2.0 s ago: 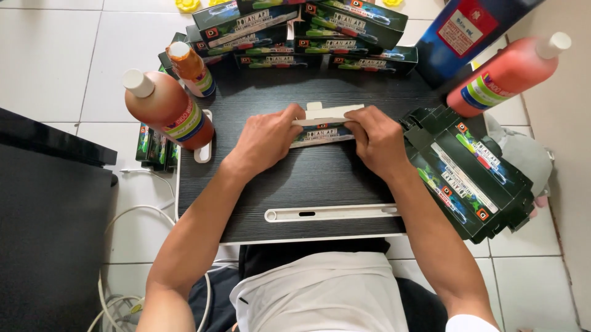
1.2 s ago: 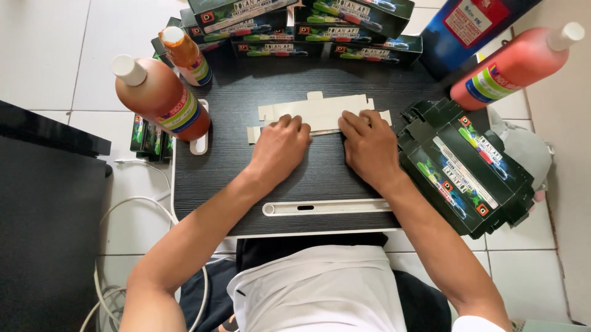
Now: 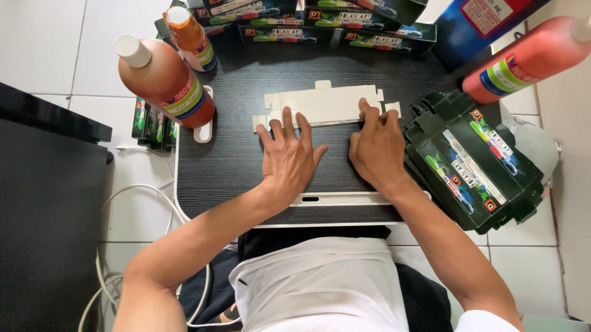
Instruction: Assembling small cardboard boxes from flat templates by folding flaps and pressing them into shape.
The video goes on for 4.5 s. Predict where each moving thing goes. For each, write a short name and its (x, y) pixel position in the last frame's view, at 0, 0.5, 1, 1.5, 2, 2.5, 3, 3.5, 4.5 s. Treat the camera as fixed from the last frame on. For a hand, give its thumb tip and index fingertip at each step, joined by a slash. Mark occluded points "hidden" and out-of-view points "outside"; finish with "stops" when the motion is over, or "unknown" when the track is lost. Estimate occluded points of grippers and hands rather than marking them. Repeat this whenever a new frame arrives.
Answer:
flat cardboard box template, white inside: (324, 106) (319, 112) (318, 110) (321, 112) (358, 106) (328, 127) (333, 139) stops
left hand: (325, 143)/(300, 116) (329, 145)/(325, 116) (321, 142)/(299, 114) (304, 134)/(288, 103) (324, 138)/(328, 123) (311, 100)/(281, 54) (299, 91)/(298, 81) (306, 115)/(303, 107) (305, 113)/(298, 108)
right hand: (362, 132)/(360, 118) (337, 133)/(339, 118) (344, 129)/(349, 107) (350, 125)/(360, 105) (386, 132)/(393, 92) (345, 124)/(353, 117) (331, 115)/(336, 90) (315, 123)/(317, 97) (311, 118)/(305, 95)

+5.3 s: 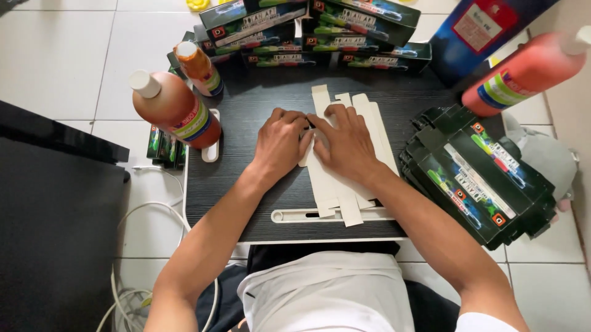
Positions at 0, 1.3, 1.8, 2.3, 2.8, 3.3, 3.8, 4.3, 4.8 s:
flat cardboard box template, white inside: (344, 157) (346, 159) (344, 160) (344, 159) (348, 169) (345, 173) (344, 170) (352, 166) (355, 167)
left hand: (310, 132)/(306, 128) (310, 132)/(299, 119) (309, 111)/(307, 104) (313, 118)/(307, 99) (317, 118)/(316, 108) (318, 119)/(319, 113) (316, 117)/(315, 120) (318, 122)/(315, 125) (319, 123)/(318, 124)
right hand: (318, 140)/(311, 120) (318, 135)/(316, 115) (316, 135)/(323, 104) (317, 127)/(321, 98) (314, 121)/(317, 103) (319, 122)/(326, 112) (323, 117)/(330, 118) (322, 117)/(328, 122) (322, 115)/(329, 123)

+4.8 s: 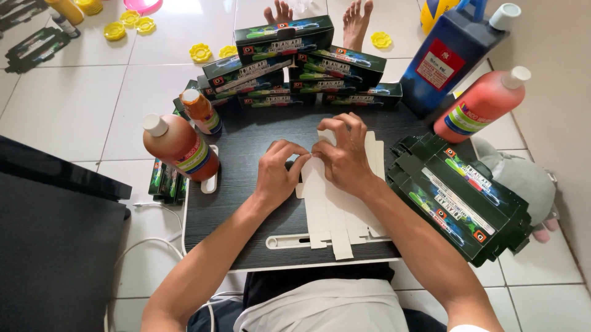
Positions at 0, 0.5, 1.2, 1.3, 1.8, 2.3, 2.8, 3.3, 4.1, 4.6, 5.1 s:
flat cardboard box template, white inside: (343, 191) (339, 188) (323, 194) (324, 195) (325, 197) (323, 197) (326, 197) stops
left hand: (307, 155)/(306, 156) (307, 151)/(306, 154) (294, 154)/(278, 128) (296, 150)/(280, 126) (302, 146)/(301, 142) (310, 172)/(304, 165) (281, 156)/(284, 144) (297, 166)/(298, 163) (296, 170)/(297, 168) (296, 171)/(291, 171) (304, 177)/(293, 166)
right hand: (310, 148)/(317, 154) (308, 147)/(312, 152) (314, 167)/(312, 154) (313, 168)/(306, 159) (308, 171)/(308, 163) (314, 171)/(305, 154) (321, 171)/(307, 164) (316, 172)/(303, 165) (312, 173)/(303, 164) (311, 170)/(305, 165) (315, 165)/(312, 164)

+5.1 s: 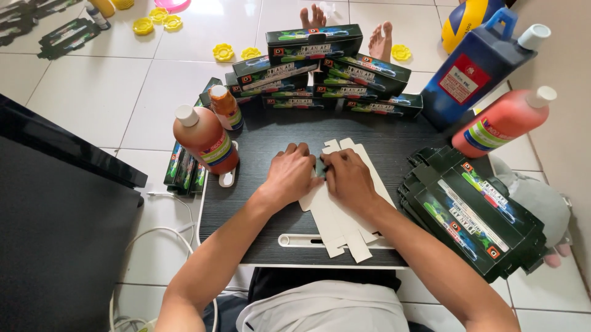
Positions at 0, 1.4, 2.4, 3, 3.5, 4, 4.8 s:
flat cardboard box template, white inside: (343, 199) (335, 189) (335, 197) (339, 194) (342, 194) (342, 196) (340, 200)
left hand: (318, 179)/(308, 167) (313, 138)/(310, 136) (318, 161)/(316, 163) (316, 157)/(313, 160) (318, 160)/(312, 160) (319, 159)/(318, 160) (321, 150)/(320, 136)
right hand: (331, 168)/(329, 166) (332, 156)/(370, 117) (328, 159)/(357, 123) (335, 156)/(362, 123) (338, 154)/(364, 123) (337, 156)/(363, 124) (338, 156)/(360, 129)

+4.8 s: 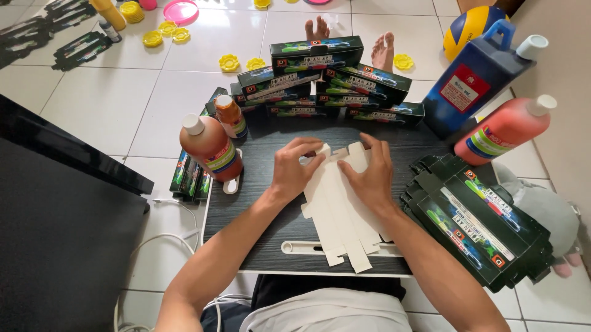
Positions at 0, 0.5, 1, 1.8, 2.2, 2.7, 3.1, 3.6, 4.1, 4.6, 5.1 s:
flat cardboard box template, white inside: (343, 205) (343, 205) (345, 207) (342, 208) (339, 208) (341, 213) (338, 217) (340, 216) (345, 219) (348, 222) (343, 220)
left hand: (323, 156)/(322, 142) (324, 155)/(323, 153) (323, 152)/(320, 154) (323, 157)/(320, 158) (328, 164)/(328, 159) (331, 167)/(327, 167) (323, 175)/(327, 164) (324, 175)/(326, 160) (332, 176)/(328, 167) (328, 177)/(326, 172) (326, 178)/(325, 171)
right hand: (340, 162)/(362, 135) (339, 163)/(357, 135) (341, 162)/(359, 137) (340, 160)/(360, 136) (341, 160)/(361, 135) (347, 161)/(362, 134) (344, 163)/(352, 140) (343, 161)/(349, 139) (338, 171)/(350, 134) (340, 176)/(343, 144) (340, 173)/(345, 146)

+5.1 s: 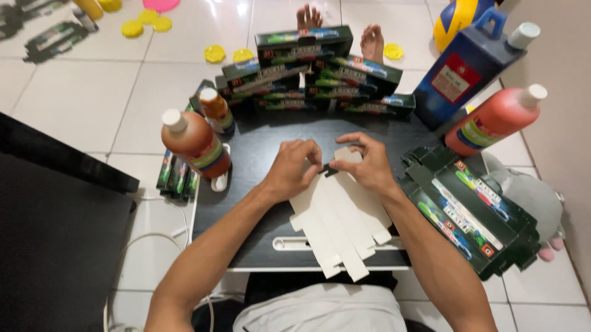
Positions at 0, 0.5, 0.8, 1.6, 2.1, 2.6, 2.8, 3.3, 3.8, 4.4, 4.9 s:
flat cardboard box template, white inside: (337, 212) (337, 208) (335, 203) (334, 202) (336, 201) (335, 197) (333, 200) (332, 201) (329, 198) (328, 200) (336, 207)
left hand: (319, 170)/(318, 164) (324, 168)/(327, 156) (329, 168)/(328, 153) (324, 154)/(320, 140) (325, 155)/(323, 148) (327, 150)/(322, 152) (328, 152)/(322, 154) (329, 154)/(323, 156) (326, 153)/(320, 157) (326, 152)/(320, 153) (328, 159)/(325, 134)
right hand: (333, 165)/(337, 137) (335, 157)/(340, 135) (335, 153)/(341, 130) (330, 157)/(337, 128) (332, 154)/(339, 128) (331, 153)/(347, 121) (333, 155)/(344, 126) (333, 156)/(340, 141) (334, 154)/(339, 140) (332, 152)/(345, 132) (338, 154)/(347, 128)

